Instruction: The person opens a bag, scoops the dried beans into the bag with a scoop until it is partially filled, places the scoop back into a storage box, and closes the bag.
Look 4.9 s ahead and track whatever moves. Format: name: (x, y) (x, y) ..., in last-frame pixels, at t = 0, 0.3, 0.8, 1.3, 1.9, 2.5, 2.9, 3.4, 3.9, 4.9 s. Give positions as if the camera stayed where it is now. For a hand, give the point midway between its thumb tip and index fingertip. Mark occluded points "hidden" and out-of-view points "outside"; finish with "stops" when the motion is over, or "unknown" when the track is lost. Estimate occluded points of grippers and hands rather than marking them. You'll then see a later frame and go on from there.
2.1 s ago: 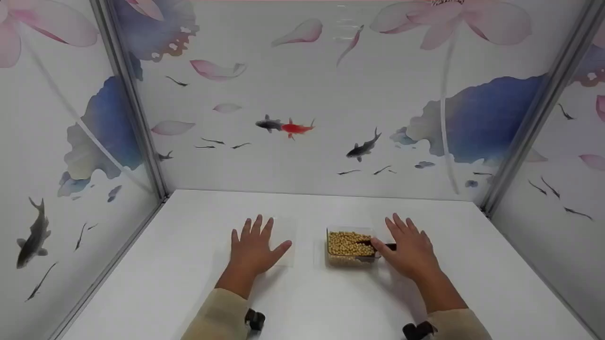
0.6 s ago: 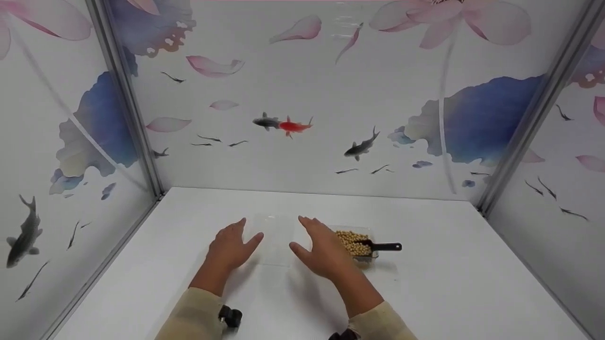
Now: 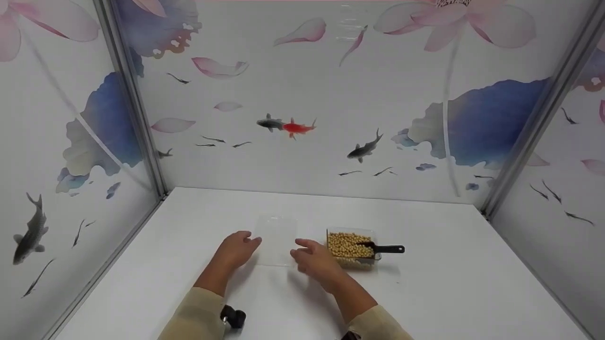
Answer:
translucent plastic zip bag: (276, 241) (276, 247) (275, 255) (279, 244) (286, 231) (329, 225) (339, 226) (330, 235) (329, 240) (329, 246)
left hand: (259, 236) (257, 237) (258, 244) (265, 238) (271, 226) (311, 218) (321, 222) (312, 227) (309, 219) (335, 210)
right hand: (297, 246) (300, 247) (301, 251) (304, 242) (315, 229) (358, 223) (367, 229) (355, 243) (351, 232) (342, 212)

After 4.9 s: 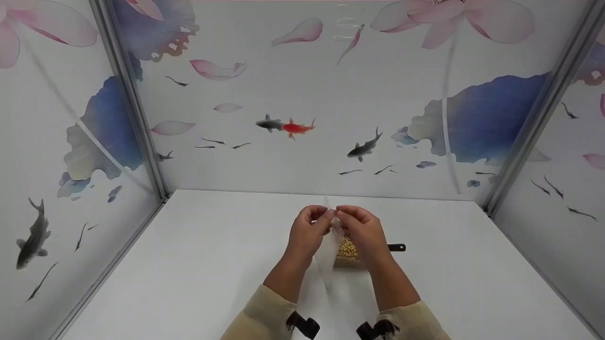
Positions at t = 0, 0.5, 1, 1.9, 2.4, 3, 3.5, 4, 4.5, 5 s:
translucent plastic zip bag: (329, 246) (327, 246) (327, 247) (329, 247) (330, 242) (327, 241) (327, 240) (334, 234) (331, 234) (329, 238)
left hand: (335, 210) (335, 212) (333, 215) (333, 222) (331, 222) (319, 219) (318, 218) (333, 222) stops
right hand: (342, 211) (340, 214) (337, 218) (337, 224) (342, 224) (357, 221) (359, 220) (356, 218) (354, 217) (359, 214)

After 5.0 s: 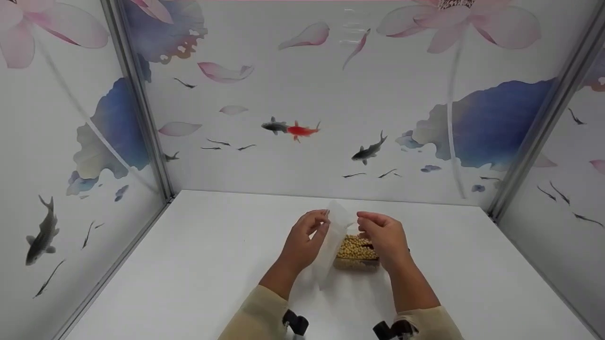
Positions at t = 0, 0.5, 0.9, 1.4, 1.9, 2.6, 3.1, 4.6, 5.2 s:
translucent plastic zip bag: (333, 240) (330, 238) (328, 240) (327, 241) (326, 240) (325, 241) (324, 241) (316, 237) (313, 237)
black plastic scoop: (371, 248) (371, 248) (371, 248) (371, 248) (377, 247) (375, 247) (375, 241) (347, 197) (337, 198)
left hand: (334, 223) (330, 224) (329, 223) (330, 222) (330, 222) (328, 221) (328, 221) (321, 217) (317, 215)
right hand: (363, 217) (384, 217) (395, 225) (387, 242) (383, 253) (386, 250) (389, 243) (366, 202) (359, 201)

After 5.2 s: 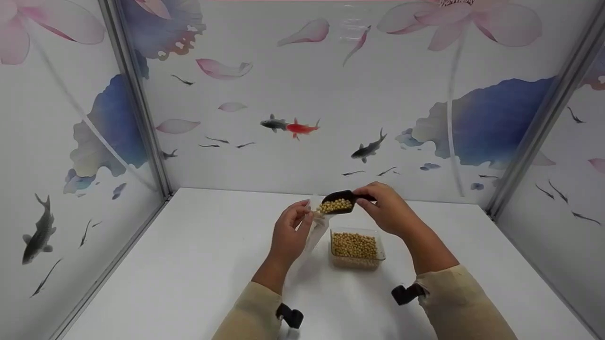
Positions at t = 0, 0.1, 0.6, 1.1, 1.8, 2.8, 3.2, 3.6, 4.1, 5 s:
black plastic scoop: (343, 201) (343, 201) (343, 201) (343, 200) (361, 207) (374, 234) (370, 240) (364, 242) (360, 242) (360, 237)
right hand: (358, 200) (358, 200) (358, 200) (359, 199) (378, 206) (388, 233) (382, 239) (375, 242) (373, 242) (377, 237)

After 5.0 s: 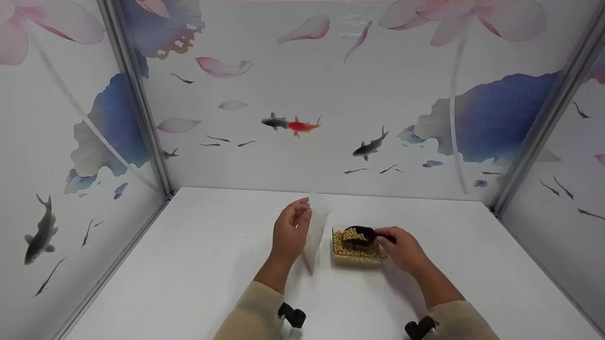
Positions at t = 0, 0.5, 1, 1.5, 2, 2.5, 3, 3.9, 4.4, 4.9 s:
black plastic scoop: (362, 235) (368, 222) (362, 209) (347, 196) (341, 196) (343, 195) (344, 196) (377, 215) (381, 233) (376, 243)
right hand: (379, 235) (385, 224) (381, 211) (365, 196) (358, 196) (360, 196) (361, 196) (395, 216) (398, 233) (391, 242)

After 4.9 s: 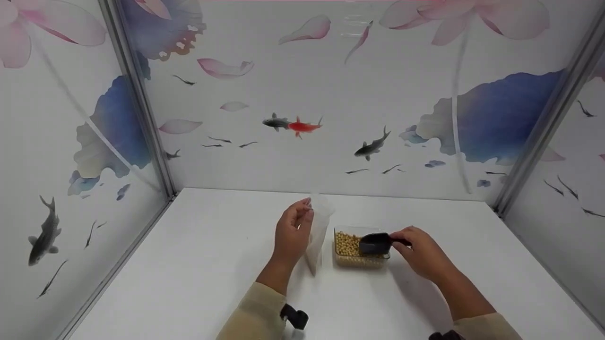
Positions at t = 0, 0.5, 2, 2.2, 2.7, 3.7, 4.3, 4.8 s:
black plastic scoop: (378, 244) (372, 247) (363, 243) (361, 243) (362, 240) (367, 219) (348, 200) (345, 197)
right hand: (394, 243) (384, 248) (372, 243) (374, 242) (380, 238) (385, 221) (368, 200) (362, 198)

